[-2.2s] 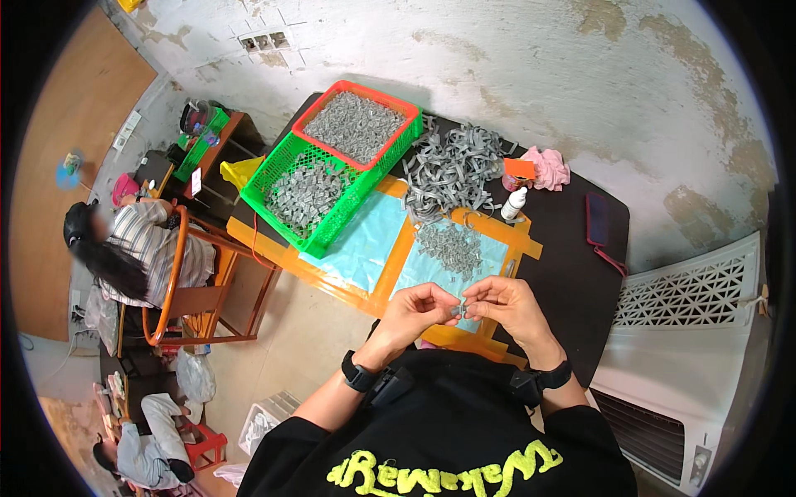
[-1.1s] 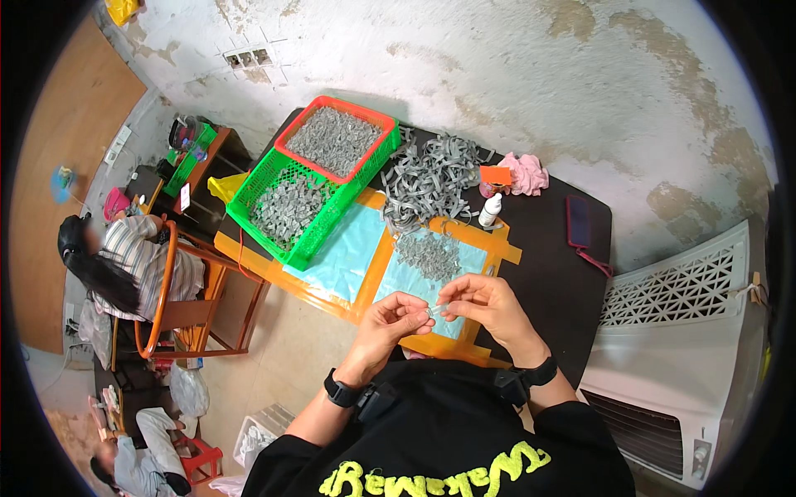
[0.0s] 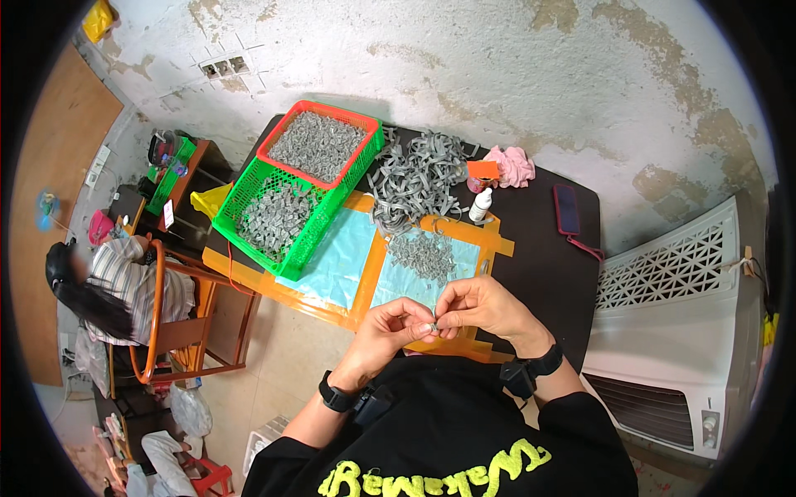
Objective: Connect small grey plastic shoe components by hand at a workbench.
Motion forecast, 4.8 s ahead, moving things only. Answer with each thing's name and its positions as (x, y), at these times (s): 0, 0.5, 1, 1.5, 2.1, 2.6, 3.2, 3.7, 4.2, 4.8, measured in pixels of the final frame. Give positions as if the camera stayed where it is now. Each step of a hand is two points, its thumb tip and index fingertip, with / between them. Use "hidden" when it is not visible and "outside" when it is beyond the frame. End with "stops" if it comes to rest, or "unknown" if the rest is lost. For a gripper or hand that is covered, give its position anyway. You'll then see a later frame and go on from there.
small grey plastic shoe component: (434, 327) (436, 325) (432, 318) (423, 316) (419, 319) (420, 306) (418, 301) (416, 298) stops
left hand: (429, 327)/(428, 321) (428, 323)/(430, 316) (424, 317)/(426, 312) (416, 309)/(410, 304) (412, 310)/(413, 305) (413, 305)/(414, 302) (411, 298)/(399, 299) (412, 306)/(401, 308) (411, 301)/(398, 305) (406, 298)/(393, 300)
right hand: (442, 320)/(438, 317) (442, 319)/(437, 316) (442, 314)/(435, 312) (433, 309)/(423, 308) (427, 312)/(426, 311) (426, 305)/(431, 299) (426, 307)/(430, 301) (424, 302)/(424, 298) (423, 298)/(428, 296) (423, 296)/(424, 295)

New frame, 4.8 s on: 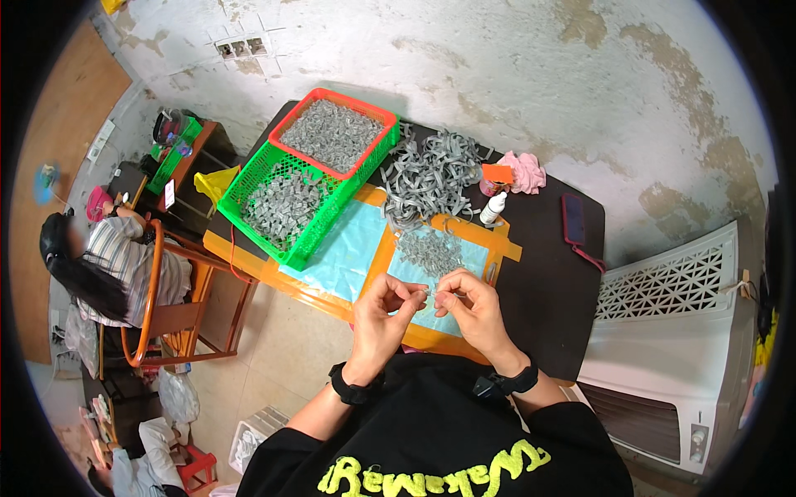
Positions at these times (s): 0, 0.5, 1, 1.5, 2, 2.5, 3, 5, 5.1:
left hand: (420, 296)/(407, 296) (429, 301)/(431, 290) (431, 306)/(433, 294) (430, 306)/(431, 300) (429, 305)/(429, 299) (422, 301)/(422, 294) (422, 306)/(426, 301) (434, 301)/(431, 295) (434, 301)/(431, 295)

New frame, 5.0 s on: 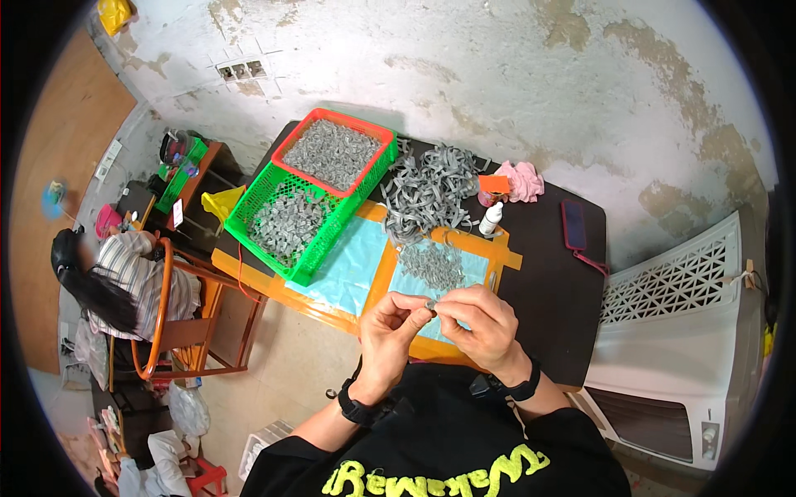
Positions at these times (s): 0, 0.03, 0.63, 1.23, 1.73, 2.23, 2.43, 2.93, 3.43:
small grey plastic shoe component: (430, 306) (430, 305) (434, 308) (436, 312) (440, 319) (442, 324) (441, 328) stops
left hand: (429, 310)/(426, 304) (429, 310)/(426, 304) (431, 314)/(427, 309) (432, 318)/(428, 313) (435, 325)/(430, 320) (433, 328)/(432, 325) (430, 329)/(431, 326) (432, 338)/(432, 336) (430, 336)/(429, 331)
right hand: (445, 306)/(444, 305) (445, 307)/(444, 306) (449, 311)/(447, 308) (452, 318)/(447, 313) (453, 323)/(453, 314) (456, 323)/(457, 314) (454, 327)/(455, 322) (454, 339)/(457, 332) (451, 335)/(449, 331)

